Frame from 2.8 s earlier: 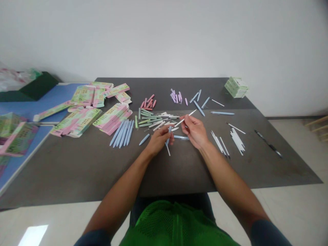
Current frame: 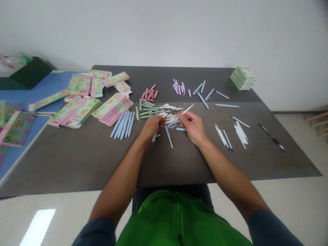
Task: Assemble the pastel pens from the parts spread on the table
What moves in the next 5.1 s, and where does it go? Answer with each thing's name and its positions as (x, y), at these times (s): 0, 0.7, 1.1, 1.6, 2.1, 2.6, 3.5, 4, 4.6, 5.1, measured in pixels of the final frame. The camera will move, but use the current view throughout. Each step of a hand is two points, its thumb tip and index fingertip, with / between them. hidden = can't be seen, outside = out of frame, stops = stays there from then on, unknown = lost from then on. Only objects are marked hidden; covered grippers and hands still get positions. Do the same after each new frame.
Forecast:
white pen refill: (187, 110) (190, 107) (200, 110) hidden hidden hidden (199, 115) stops
light blue pen barrel: (173, 123) (176, 121) (165, 121) (175, 122) (185, 117) (184, 119) (178, 115) (183, 112) (177, 123) (176, 121)
left hand: (162, 119)/(167, 123) (171, 125)/(172, 121) (168, 122)/(169, 120) (170, 126)/(169, 123) (173, 126)/(172, 127) (168, 120)/(169, 123) (167, 120)/(171, 111) (164, 120)/(169, 113) (178, 125)/(179, 123) (173, 122)/(176, 117)
right hand: (180, 115)/(178, 114) (181, 114)/(178, 115) (194, 110)/(194, 115) (178, 124)/(175, 119) (189, 119)/(186, 116) (187, 120)/(184, 117) (176, 122)/(174, 119) (182, 117)/(179, 116) (179, 125)/(174, 121) (177, 124)/(174, 121)

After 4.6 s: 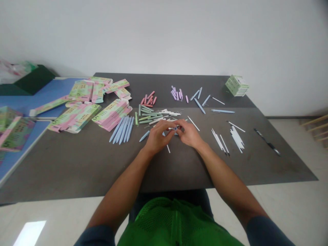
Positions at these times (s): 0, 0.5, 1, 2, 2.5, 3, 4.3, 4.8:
light blue pen barrel: (174, 128) (174, 127) (176, 125) (181, 121) (184, 121) (188, 120) (192, 122) (192, 122)
left hand: (175, 130)/(176, 128) (171, 127)/(174, 122) (175, 132)/(175, 129) (172, 129)/(170, 129) (170, 128)/(166, 127) (167, 128)/(166, 127) (167, 128)/(169, 128) (169, 129)/(169, 126)
right hand: (177, 130)/(171, 126) (174, 129)/(172, 126) (176, 124)/(174, 119) (181, 121)/(180, 116) (185, 117)/(185, 113) (192, 121)/(190, 119) (176, 128)/(172, 129) (174, 129)/(171, 127)

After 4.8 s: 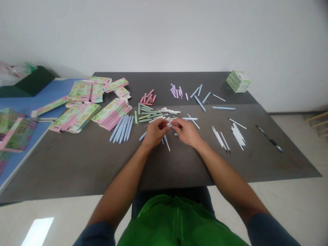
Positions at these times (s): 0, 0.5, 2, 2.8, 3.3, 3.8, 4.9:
light blue pen barrel: (177, 134) (177, 134) (179, 119) (173, 128) (174, 126) (183, 119) (185, 126)
left hand: (169, 127)/(169, 124) (167, 125)/(168, 125) (161, 124)/(165, 122) (171, 128)/(173, 127) (177, 133)/(178, 131) (172, 126)/(172, 126) (169, 127)/(168, 126)
right hand: (173, 127)/(171, 125) (178, 130)/(179, 128) (178, 120)/(179, 119) (175, 129)/(170, 127) (175, 125)/(173, 119) (179, 119)/(180, 119) (181, 128)/(179, 127)

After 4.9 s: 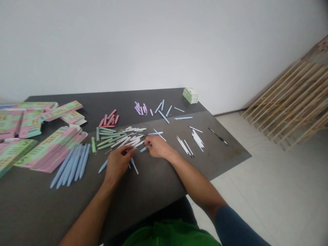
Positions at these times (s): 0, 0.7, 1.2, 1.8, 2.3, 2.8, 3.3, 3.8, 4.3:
light blue pen barrel: (145, 148) (155, 152) (155, 154) (164, 142) (165, 135) (158, 138) (154, 140) (151, 142) (147, 144)
small blue pen clicker: hidden hidden hidden (144, 161) (138, 155) (138, 154) (135, 153) (133, 148) (127, 149)
small blue pen plunger: hidden hidden hidden (154, 140) (154, 140) (152, 140) (147, 142) (139, 144) (134, 148)
left hand: (134, 150)/(133, 148) (141, 157)/(145, 156) (148, 160)/(151, 161) (146, 159)/(149, 160) (139, 156)/(142, 154) (139, 156)/(139, 150) (137, 154)/(137, 149) (134, 150)/(137, 146) (132, 149)/(131, 143)
right hand: (147, 148)/(146, 147) (160, 153)/(156, 151) (161, 156)/(156, 156) (167, 146)/(164, 145) (165, 139)/(162, 139) (156, 141)/(155, 142) (151, 141)/(150, 142) (143, 146)/(139, 145) (136, 150)/(135, 148)

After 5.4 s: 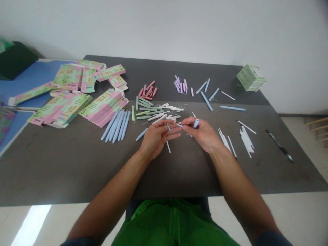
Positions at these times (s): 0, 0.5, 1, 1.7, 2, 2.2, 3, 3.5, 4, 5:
small blue pen clicker: (169, 127) (173, 127) (172, 128) (172, 130) (173, 130) (174, 132) (173, 132) (173, 131) (171, 130) (168, 131)
small blue pen plunger: (180, 126) (181, 125) (180, 125) (177, 127) (177, 125) (177, 125) (188, 124) hidden hidden hidden
thin blue pen insert: (195, 128) (195, 128) (195, 128) (195, 128) (195, 128) (195, 128) (195, 128) (183, 129) (181, 126) (176, 126)
right hand: (182, 128)/(183, 125) (183, 125)/(186, 124) (181, 126)/(183, 125) (181, 128)/(181, 127) (180, 127)/(181, 126) (179, 127)/(181, 127) (192, 125)/(188, 125) (187, 129)/(183, 129) (181, 123)/(181, 125) (178, 126)/(180, 124)

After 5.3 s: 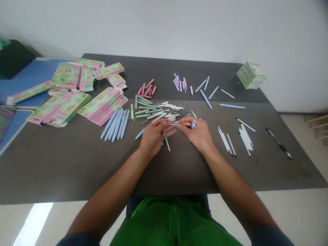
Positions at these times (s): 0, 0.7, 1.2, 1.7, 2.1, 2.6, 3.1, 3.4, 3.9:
light blue pen barrel: (194, 124) (196, 123) (192, 124) (185, 120) (180, 123) (174, 125) (178, 123) stops
small blue pen clicker: (164, 132) hidden hidden (167, 124) hidden hidden hidden hidden hidden
left hand: (170, 122)/(169, 121) (177, 123)/(177, 123) (178, 122)/(175, 122) (170, 121)/(169, 117) (170, 124)/(167, 119) (168, 126)/(171, 118) (159, 121)/(163, 115) (168, 128)/(161, 135) (166, 133)/(161, 135)
right hand: (177, 125)/(179, 123) (180, 122)/(180, 122) (177, 125)/(177, 125) (183, 126)/(179, 117) (179, 125)/(173, 122) (176, 128)/(170, 123) (176, 125)/(174, 123) (177, 125)/(176, 121) (177, 127)/(176, 124)

